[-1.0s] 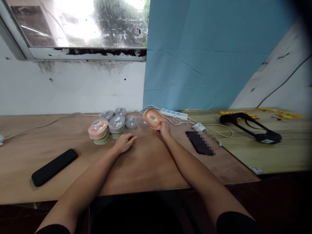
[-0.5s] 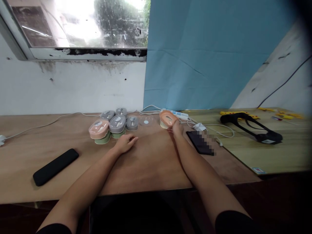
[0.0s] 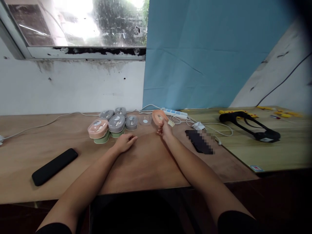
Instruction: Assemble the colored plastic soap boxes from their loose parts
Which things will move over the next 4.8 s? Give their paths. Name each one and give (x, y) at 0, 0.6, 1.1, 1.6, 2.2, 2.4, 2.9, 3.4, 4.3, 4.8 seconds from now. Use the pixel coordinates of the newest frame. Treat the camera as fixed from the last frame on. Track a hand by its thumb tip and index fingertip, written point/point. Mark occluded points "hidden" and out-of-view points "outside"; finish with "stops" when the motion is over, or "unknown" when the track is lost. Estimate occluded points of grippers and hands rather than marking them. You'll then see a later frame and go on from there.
pink soap box shell: (160, 118) (151, 121) (153, 121) (153, 121) (150, 122) (154, 122) (156, 120) (155, 121) (155, 122) (157, 123)
right hand: (165, 119)/(161, 123) (158, 123)/(158, 125) (163, 127)/(162, 123) (162, 127)/(161, 123) (149, 131)/(149, 126) (152, 128)/(155, 129) (159, 126)/(158, 126) (149, 127)/(149, 121) (149, 126)/(149, 123) (134, 133)/(132, 123)

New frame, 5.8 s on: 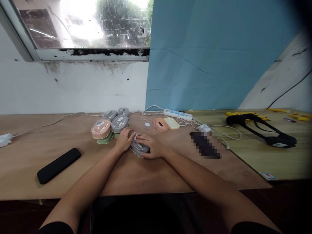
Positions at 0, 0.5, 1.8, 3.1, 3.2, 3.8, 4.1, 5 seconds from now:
clear soap box lid: (139, 143) (141, 138) (147, 127) (147, 125) stops
right hand: (141, 155)/(135, 141) (147, 137)/(143, 130) (155, 127)/(154, 125) (147, 130)/(147, 124) (147, 131)/(147, 125) (146, 130)/(147, 124) (147, 130)/(147, 125) (148, 126)/(145, 125)

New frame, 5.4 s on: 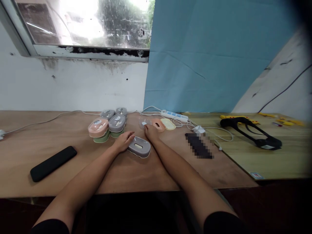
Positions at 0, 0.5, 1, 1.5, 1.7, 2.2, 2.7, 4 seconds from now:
gray soap box shell: (139, 147) (140, 147) (140, 147) (137, 131) (137, 131) (140, 135) (138, 131) (136, 134)
cream soap tray: hidden hidden hidden hidden hidden (135, 143) (134, 140) (141, 136)
left hand: (134, 135)/(135, 132) (138, 146)/(138, 133) (137, 158)/(141, 137) (135, 138)/(134, 129) (134, 138)/(135, 130) (135, 139)/(138, 133) (131, 135)/(136, 133) (139, 145)/(135, 129)
right hand: (146, 127)/(144, 127) (143, 133)/(142, 129) (144, 132)/(141, 135) (142, 136)/(141, 128) (140, 135)/(140, 131) (143, 135)/(142, 134) (142, 133)/(143, 131) (144, 131)/(143, 130)

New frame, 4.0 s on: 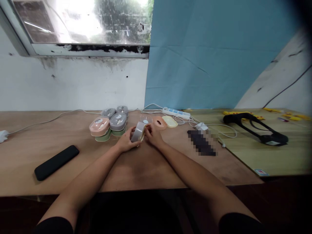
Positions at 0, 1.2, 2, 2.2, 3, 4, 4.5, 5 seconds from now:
gray soap box shell: (137, 132) (136, 131) (136, 131) (136, 131) (128, 126) (158, 119) stops
cream soap tray: (143, 134) (174, 117) (169, 119) stops
left hand: (141, 143)/(137, 127) (140, 141)/(138, 128) (140, 141)/(139, 129) (140, 141)/(139, 129) (127, 128)/(133, 127) (139, 139)/(139, 133) (134, 132)/(133, 127) (127, 128)/(124, 120)
right hand: (146, 129)/(145, 128) (183, 122)/(181, 119) (174, 122)/(176, 121) (174, 122)/(176, 121) (136, 138)/(136, 136) (158, 123)/(157, 122) (159, 122)/(158, 121) (160, 122)/(159, 124)

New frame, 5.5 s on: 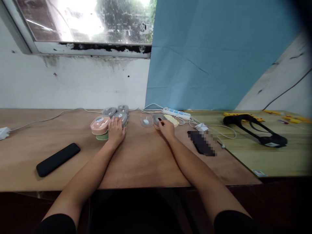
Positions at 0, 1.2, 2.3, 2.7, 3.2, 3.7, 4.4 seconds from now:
gray soap box shell: (120, 120) (122, 121) (122, 121) (124, 122) (139, 124) (130, 125) (131, 125)
clear soap box lid: (120, 117) (121, 117) (121, 117) (124, 118) (138, 120) (128, 125) (127, 126)
left hand: (125, 127)/(122, 118) (124, 125)/(124, 120) (125, 127)/(122, 119) (125, 128)/(123, 120) (138, 132)/(133, 123) (138, 134)/(131, 121) (137, 133)/(129, 120)
right hand: (160, 122)/(159, 124) (161, 121)/(160, 124) (161, 121)/(160, 122) (162, 120)/(161, 122) (139, 139)/(138, 133) (139, 138)/(138, 124) (145, 131)/(141, 130)

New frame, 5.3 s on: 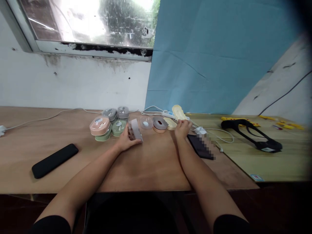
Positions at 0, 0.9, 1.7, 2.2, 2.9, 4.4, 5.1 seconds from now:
gray soap box shell: (135, 131) (137, 133) (132, 127) (154, 113) (159, 119) stops
clear soap box lid: (131, 131) (133, 133) (127, 126) (125, 128) (128, 129) (146, 122) (147, 120)
cream soap tray: (180, 114) (169, 121) (172, 122) stops
left hand: (139, 141)/(129, 121) (141, 145)/(132, 122) (136, 136)/(128, 124) (135, 134)/(121, 118) (138, 137)/(124, 118) (139, 140)/(138, 132) (139, 142)/(140, 136)
right hand: (180, 120)/(180, 121) (175, 122)/(173, 123) (137, 145)/(136, 136) (151, 126)/(151, 124) (158, 124)/(156, 119) (149, 127)/(148, 123) (144, 133)/(143, 130)

